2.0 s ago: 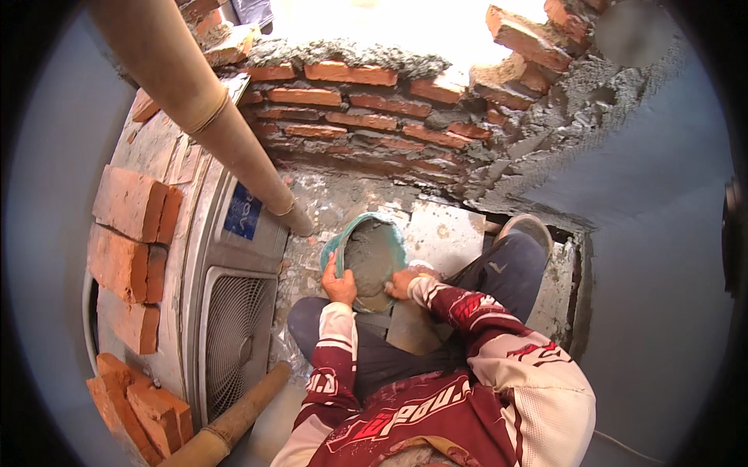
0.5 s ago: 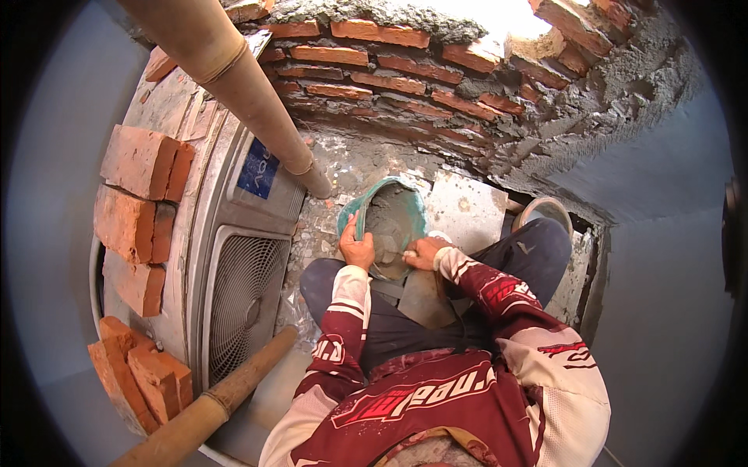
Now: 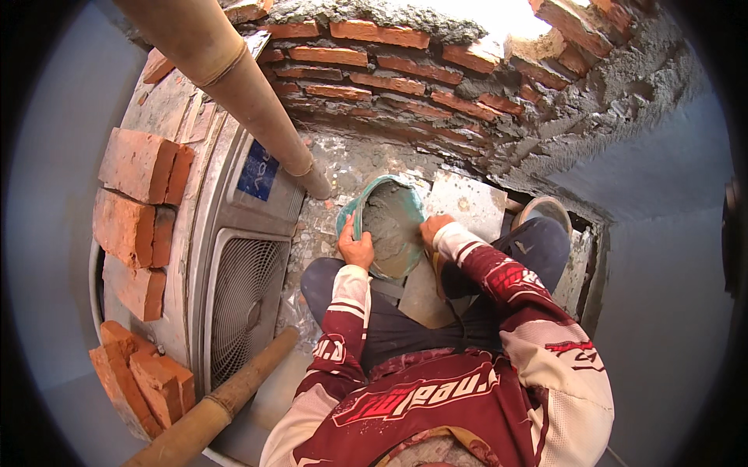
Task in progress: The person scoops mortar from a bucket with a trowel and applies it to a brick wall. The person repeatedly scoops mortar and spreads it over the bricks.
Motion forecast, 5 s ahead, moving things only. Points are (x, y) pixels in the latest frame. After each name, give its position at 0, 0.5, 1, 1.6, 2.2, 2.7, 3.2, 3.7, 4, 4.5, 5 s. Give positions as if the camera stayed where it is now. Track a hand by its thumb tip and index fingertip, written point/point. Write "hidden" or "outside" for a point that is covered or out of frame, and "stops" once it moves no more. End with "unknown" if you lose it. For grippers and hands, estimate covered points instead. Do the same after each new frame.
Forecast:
metal trowel with wooden handle: (404, 237) (392, 229) (464, 195) (523, 110) (537, 115) (496, 135) (439, 197) (384, 258) (402, 213) (384, 257) (410, 180)
left hand: (364, 235)/(355, 215) (352, 231)/(343, 219) (351, 230)/(340, 218) (352, 227)/(343, 217) (350, 228)/(341, 217) (347, 228)/(340, 217) (352, 228)/(344, 217) (359, 238)/(350, 219) (359, 236)/(349, 218) (366, 235)/(360, 217) (353, 229)/(345, 216)
right hand: (426, 240)/(430, 236) (422, 245)/(427, 237) (513, 222)/(516, 215) (548, 129)/(562, 138) (557, 141)/(570, 145) (551, 161)/(556, 169) (480, 208)/(486, 195) (400, 260)/(406, 254) (428, 221)/(427, 216) (396, 264)/(402, 262) (452, 196)/(459, 199)

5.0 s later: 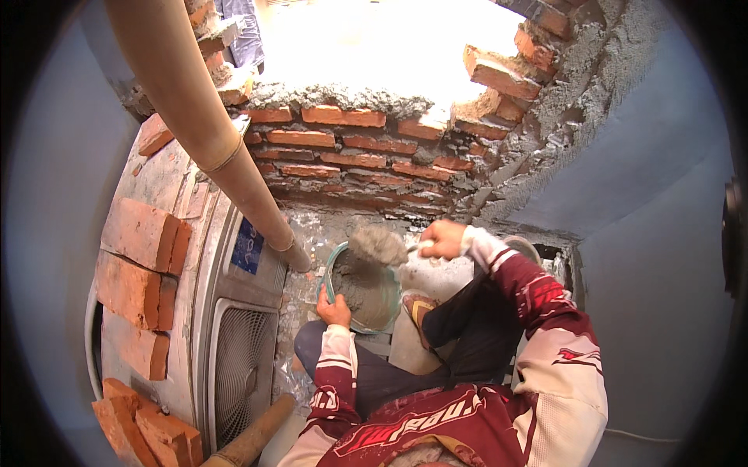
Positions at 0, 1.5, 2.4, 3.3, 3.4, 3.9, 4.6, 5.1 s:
green plastic bucket: (363, 287) (365, 293) (361, 265) (363, 267) (362, 271) (365, 267) (358, 274) (360, 275)
metal trowel with wooden handle: (383, 245) (363, 278) (369, 244) (363, 279) (384, 241) (358, 291) (354, 294) (355, 311)
left hand: (337, 296)/(328, 285) (344, 302)/(337, 284) (336, 285)/(328, 261) (328, 291)/(325, 274) (335, 294)/(333, 281) (327, 296)/(317, 271) (321, 301)/(313, 279) (328, 300)/(325, 292)
right hand: (422, 254)/(428, 256) (378, 291)/(381, 287) (380, 267)/(384, 261) (393, 283)/(391, 277) (401, 262)/(400, 259) (394, 295)/(387, 287) (393, 292)/(386, 283) (372, 317)/(380, 317)

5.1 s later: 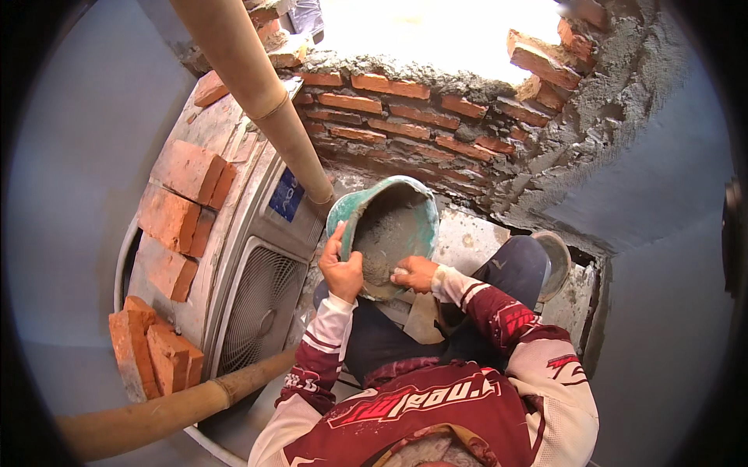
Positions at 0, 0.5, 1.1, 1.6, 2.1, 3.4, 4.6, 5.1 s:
green plastic bucket: (387, 233) (403, 216) (402, 223) (395, 237) (390, 253) (392, 251) (383, 255) (386, 255)
metal trowel with wooden handle: (379, 270) (410, 230) (401, 237) (487, 70) (520, 101) (480, 108) (426, 84) (432, 88)
left hand: (353, 252)/(351, 244) (366, 235)/(356, 235) (368, 239)/(359, 235) (357, 259)/(347, 259) (355, 275)/(344, 276) stops
right hand: (393, 278)/(401, 280) (443, 241)/(450, 243) (434, 251)/(442, 255) (516, 105)/(523, 100) (529, 136)/(534, 124) (495, 147)/(502, 140) (432, 98)/(425, 111) (443, 99)/(438, 113)

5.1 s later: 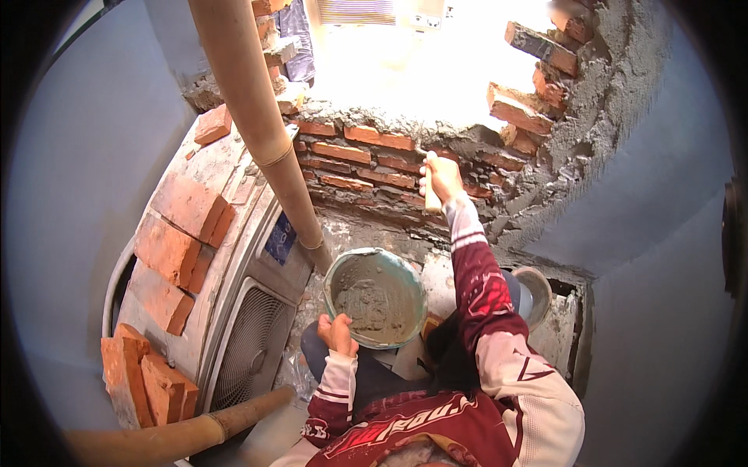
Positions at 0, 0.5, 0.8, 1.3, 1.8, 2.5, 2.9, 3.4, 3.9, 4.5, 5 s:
green plastic bucket: (375, 298) (375, 290) (380, 282) (378, 277) (376, 272) (378, 277) (375, 270) (370, 270) (369, 278) (376, 288) (378, 287)
metal trowel with wooden handle: (418, 140) (415, 175) (428, 150) (389, 262) (382, 300) (365, 303) (396, 288) (388, 259) (372, 287) (436, 102) (438, 135)
left hand: (345, 315)/(335, 319) (346, 311)/(335, 316) (351, 304)/(340, 305) (355, 295)/(346, 276) (351, 296)/(348, 290) (344, 301)/(342, 279) (348, 294)/(345, 294) (340, 291)/(338, 289) (335, 293)/(328, 277) (344, 305)/(337, 302) (346, 305)/(337, 304)
right hand: (428, 150)/(423, 163) (436, 200)/(433, 212) (437, 172)/(430, 182) (416, 279)/(419, 275) (393, 309)/(397, 303) (384, 316)/(382, 312) (410, 286)/(415, 284) (411, 278)/(416, 271) (402, 294)/(406, 301) (467, 130)/(469, 124) (437, 169)/(440, 169)

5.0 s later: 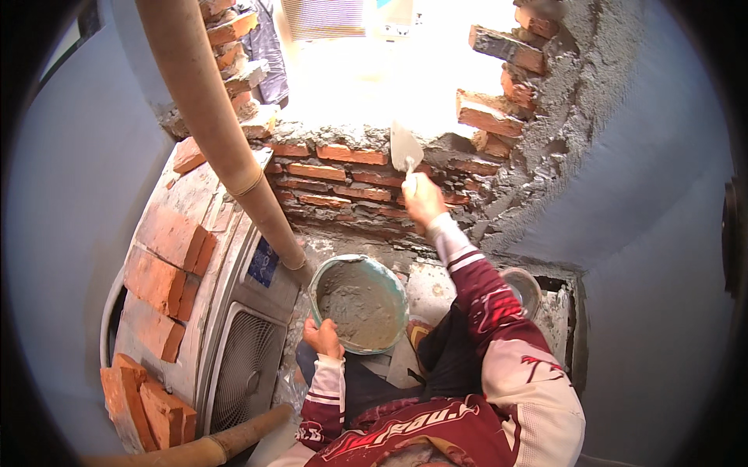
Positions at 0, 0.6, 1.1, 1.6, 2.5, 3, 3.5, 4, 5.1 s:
green plastic bucket: (360, 304) (361, 279) (359, 285) (358, 286) (366, 291) (353, 301) (353, 304) (360, 308) (355, 311)
metal trowel with wooden handle: (406, 148) (369, 301) (352, 303) (366, 320) (366, 320) (409, 213) (462, 147) (465, 164) (397, 165)
left hand: (331, 324)/(322, 324) (339, 304)/(336, 286) (324, 310)/(321, 307) (328, 308)/(324, 308) (338, 306)/(332, 284) (321, 323)/(309, 327) (323, 328)/(311, 333) (327, 330)/(314, 334) (322, 341)/(311, 343)
right hand: (407, 182)/(410, 181) (388, 302)/(390, 298) (380, 316)/(384, 313) (382, 316)/(391, 320) (388, 321)/(397, 324) (446, 227)/(449, 235) (479, 193)/(482, 178) (457, 196)/(460, 195) (384, 197)/(382, 198)

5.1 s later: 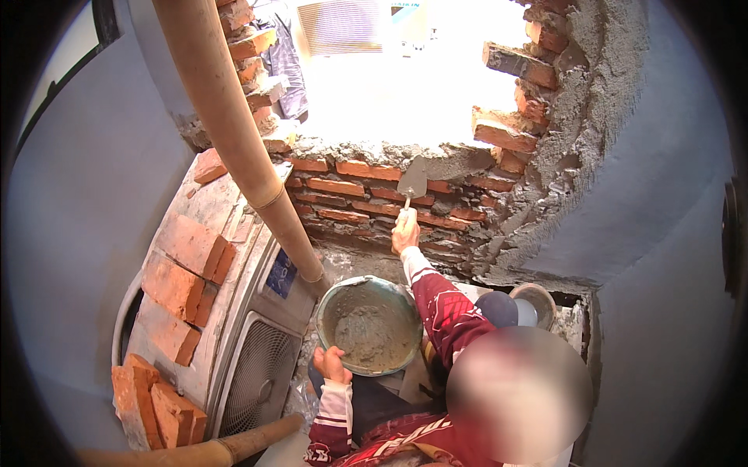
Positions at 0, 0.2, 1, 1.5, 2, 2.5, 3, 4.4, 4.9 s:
green plastic bucket: (369, 325) (367, 326) (376, 312) (376, 302) (370, 304) (366, 297) (370, 309) (379, 325) (382, 325)
metal trowel with wooden handle: (413, 182) (404, 198) (391, 309) (401, 289) (362, 348) (403, 309) (387, 303) (487, 209) (478, 285)
left hand: (336, 354)/(324, 355) (338, 354)/(326, 353) (352, 331)/(346, 323) (348, 324)/(347, 317) (334, 325)/(330, 325) (342, 319)/(338, 320) (338, 327)/(331, 322) (347, 346)/(335, 349) (350, 346)/(340, 350)
right hand: (399, 213)/(398, 215) (404, 231)/(405, 230) (417, 310)/(423, 306) (402, 313)/(406, 310) (378, 339)/(382, 341) (411, 319)/(420, 317) (416, 321)/(426, 317) (513, 229)/(519, 221) (486, 280)/(486, 276)

